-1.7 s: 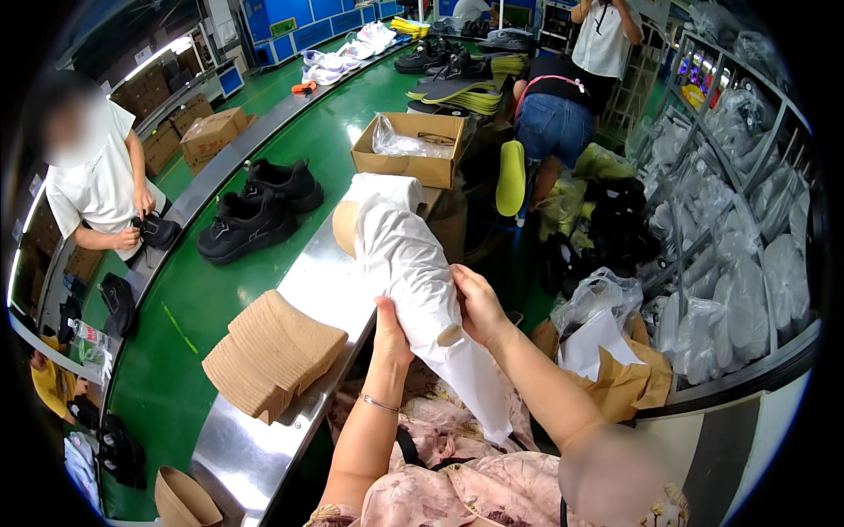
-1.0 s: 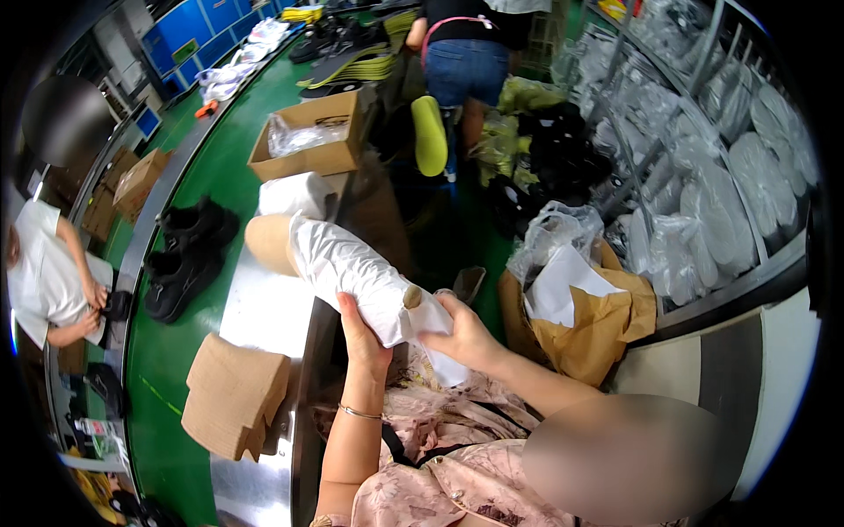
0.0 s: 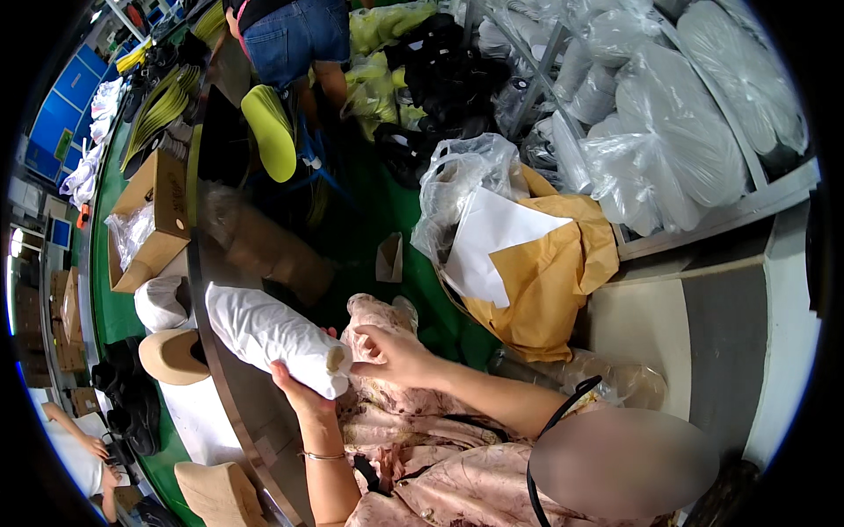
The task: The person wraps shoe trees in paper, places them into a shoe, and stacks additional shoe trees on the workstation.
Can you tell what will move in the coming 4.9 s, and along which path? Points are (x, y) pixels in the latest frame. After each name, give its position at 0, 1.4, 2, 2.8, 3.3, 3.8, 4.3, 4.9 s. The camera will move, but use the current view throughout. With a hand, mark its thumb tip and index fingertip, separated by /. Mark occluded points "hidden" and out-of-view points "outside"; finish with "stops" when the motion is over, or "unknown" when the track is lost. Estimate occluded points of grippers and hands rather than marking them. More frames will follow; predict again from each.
paper-wrapped shoe tree: (277, 339) (255, 311) (270, 379) (213, 411) (208, 411) (167, 381) (182, 382) (176, 400)
white tissue paper sheet: (494, 242) (338, 325) (349, 383) (250, 417) (257, 416) (197, 391) (210, 394) (195, 400)
left hand: (265, 365)/(302, 329) (273, 352)/(286, 331) (301, 422)/(279, 380) (264, 428)/(247, 377) (271, 423)/(249, 393) (218, 427)/(192, 402) (194, 427)/(206, 377) (201, 461)/(208, 379)
right hand: (360, 363)/(354, 331) (366, 414)/(336, 420) (292, 366)/(296, 362) (218, 430)/(201, 405) (231, 451)/(175, 365) (181, 392)/(129, 322) (194, 368)/(194, 368) (181, 364)/(175, 334)

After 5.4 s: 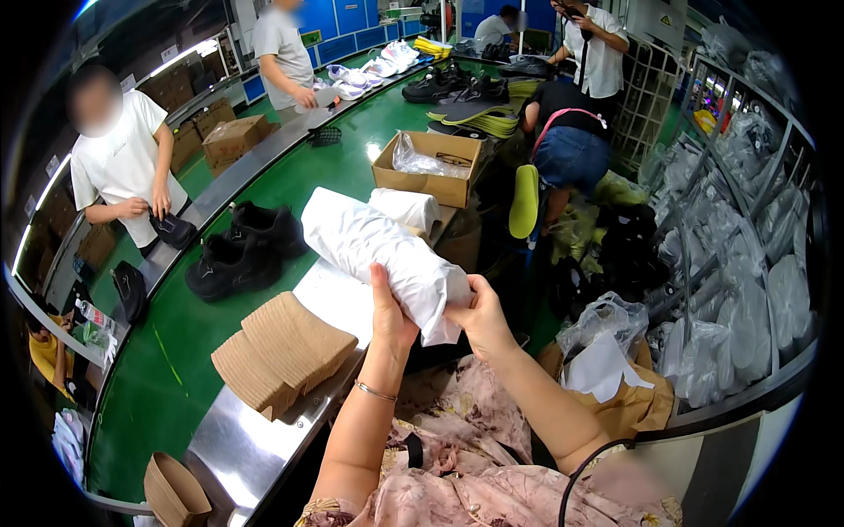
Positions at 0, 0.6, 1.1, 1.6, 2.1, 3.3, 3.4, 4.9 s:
paper-wrapped shoe tree: (386, 261) (366, 246) (369, 248) (361, 256) (357, 247) (256, 180) (251, 178) (254, 261)
white tissue paper sheet: (389, 263) (369, 246) (370, 248) (363, 256) (358, 246) (260, 185) (255, 182) hidden
black sneaker: (269, 228) (269, 228) (269, 228) (269, 228) (269, 228) (269, 228) (269, 228) (250, 253)
left hand: (365, 264)/(408, 251) (350, 267)/(394, 240) (364, 274)/(402, 241) (350, 269)/(390, 247) (360, 279)/(402, 243) (214, 167)/(228, 170) (210, 167)/(222, 171) (245, 243)/(244, 240)
right hand: (438, 300)/(449, 283) (448, 280)/(447, 269) (450, 263)/(428, 252) (429, 297)/(426, 294) (460, 284)/(438, 274) (264, 190)/(286, 169) (260, 185)/(280, 166) (268, 267)/(269, 255)

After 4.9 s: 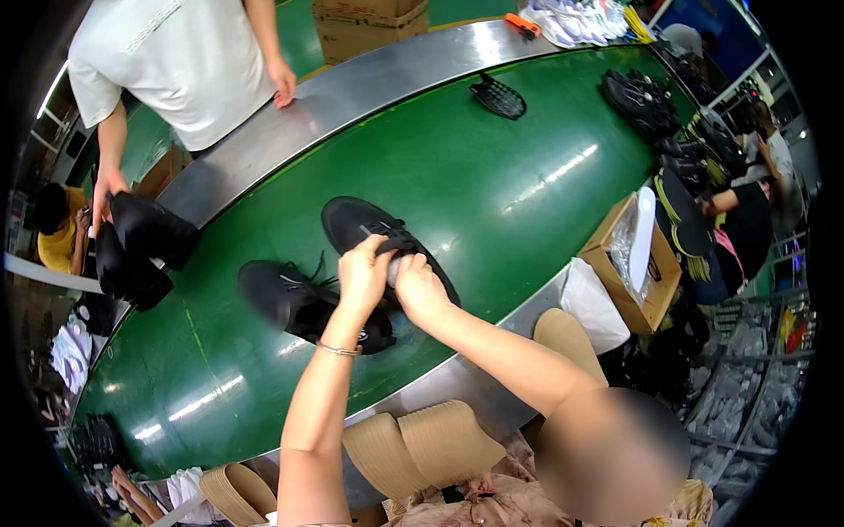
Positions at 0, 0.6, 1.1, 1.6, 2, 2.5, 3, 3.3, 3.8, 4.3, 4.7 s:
paper-wrapped shoe tree: (592, 306) (592, 306) (574, 304) (583, 286) (402, 344) (358, 336) (311, 330) (315, 317) (324, 292) (335, 264) (335, 264)
black sneaker: (310, 306) (310, 306) (310, 306) (310, 306) (310, 306) (284, 317) (281, 315) (290, 312) (267, 320) (330, 267) (341, 255)
black perforated plastic shoe tree: (498, 96) (498, 96) (498, 96) (498, 96) (498, 96) (498, 96) (498, 96) (498, 96) (498, 96) (560, 271) (541, 238)
left hand: (389, 248)/(388, 239) (381, 256)/(378, 241) (516, 278)/(514, 250) (594, 295)/(575, 274) (394, 350)/(398, 329) (305, 318)/(263, 304) (292, 301)/(285, 292) (292, 306)/(286, 297) (279, 319)/(242, 309) (324, 293)/(302, 276) (309, 307)/(294, 297)
right hand: (408, 279)/(413, 262) (393, 279)/(396, 262) (593, 344)/(619, 320) (600, 362)/(645, 332) (446, 402)/(467, 354) (383, 363)/(385, 327) (313, 329)/(306, 316) (308, 323)/(308, 310) (311, 355)/(306, 319) (595, 297)/(599, 281) (570, 287)/(570, 282)

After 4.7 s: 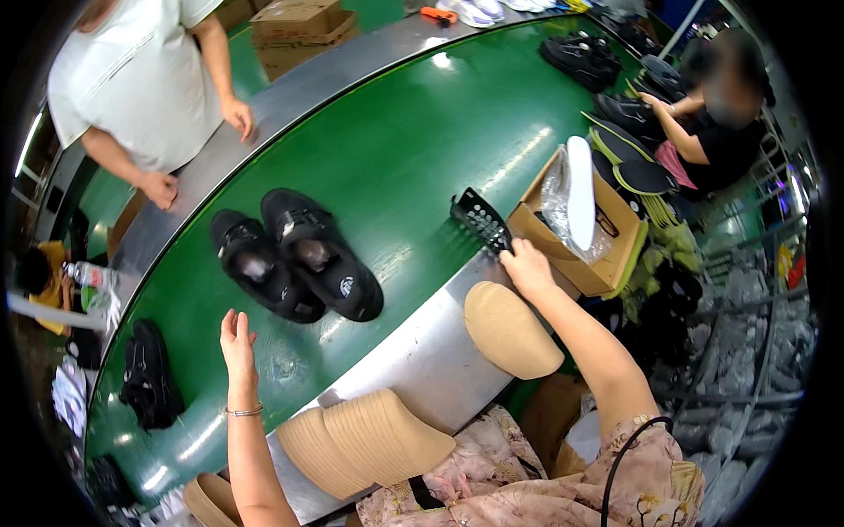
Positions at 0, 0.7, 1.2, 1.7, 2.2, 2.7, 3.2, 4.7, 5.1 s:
black perforated plastic shoe tree: (483, 221) (407, 271) outside outside hidden hidden hidden hidden hidden
large stack of cardboard shoe trees: (363, 443) (363, 443) (363, 443) (363, 443) (363, 443) (363, 443) (359, 441) (287, 474) (287, 467)
small stack of cardboard shoe trees: (512, 329) (512, 329) (512, 329) (512, 329) (512, 329) (512, 329) (506, 330) (416, 384) (416, 384)
left hand: (238, 317)/(230, 312) outside outside outside outside (309, 499)/(282, 490) (394, 438)/(369, 414) (272, 491)/(237, 500) (272, 481)/(237, 480)
right hand: (505, 262)/(505, 257) (365, 437)/(367, 437) (265, 512)/(264, 503) (400, 389)/(401, 386) (475, 439)/(471, 433) (519, 406)/(523, 397) (507, 346)/(538, 309) (437, 466)/(458, 445) (344, 488)/(339, 445)

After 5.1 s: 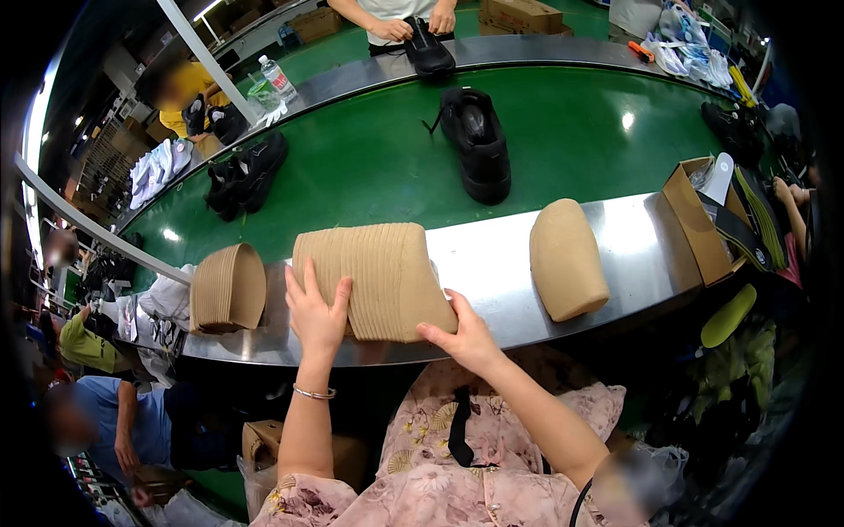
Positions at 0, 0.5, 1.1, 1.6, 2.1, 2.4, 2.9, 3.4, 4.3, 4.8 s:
large stack of cardboard shoe trees: (373, 281) (338, 299) (309, 312) (303, 293) (318, 295) stops
small stack of cardboard shoe trees: (567, 260) (567, 260) (567, 260) (567, 260) (567, 260) (562, 253) (560, 244) (544, 261) (524, 262) (524, 262)
single cardboard shoe tree: hidden hidden hidden hidden hidden hidden hidden hidden (614, 437) (576, 384)
left hand: (344, 282)/(303, 263) (300, 288)/(305, 269) (285, 304)/(311, 284) (270, 294)/(250, 281) (486, 301)/(470, 260) (570, 268)/(532, 214) (534, 245)/(529, 226) (517, 226)/(516, 219) (608, 394)/(614, 368) (596, 344)/(591, 361)
right hand: (419, 333)/(447, 291) (336, 374)/(364, 319) (282, 386)/(293, 339) (349, 344)/(358, 304) (595, 323)/(632, 293) (562, 323)/(583, 281) (564, 273)/(557, 270) (552, 268)/(545, 277) (630, 458)/(623, 444) (620, 407)/(620, 406)

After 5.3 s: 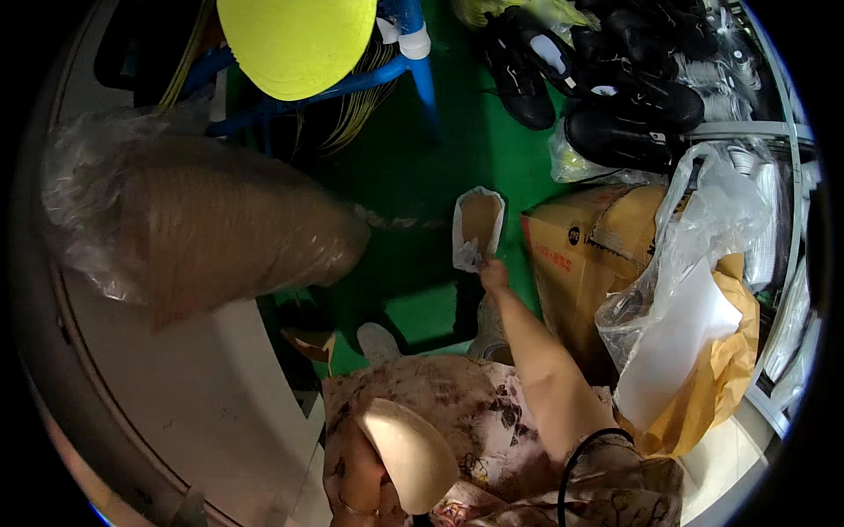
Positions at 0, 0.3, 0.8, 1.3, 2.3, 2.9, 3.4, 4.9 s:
single cardboard shoe tree: (409, 452) (409, 501) outside hidden outside outside outside outside
paper-wrapped shoe tree: (477, 229) (469, 247) outside hidden hidden hidden hidden hidden
left hand: (354, 401)/(376, 393) (362, 434)/(387, 423) outside unknown
right hand: (479, 262)/(479, 256) (501, 275)/(481, 272) outside outside unknown

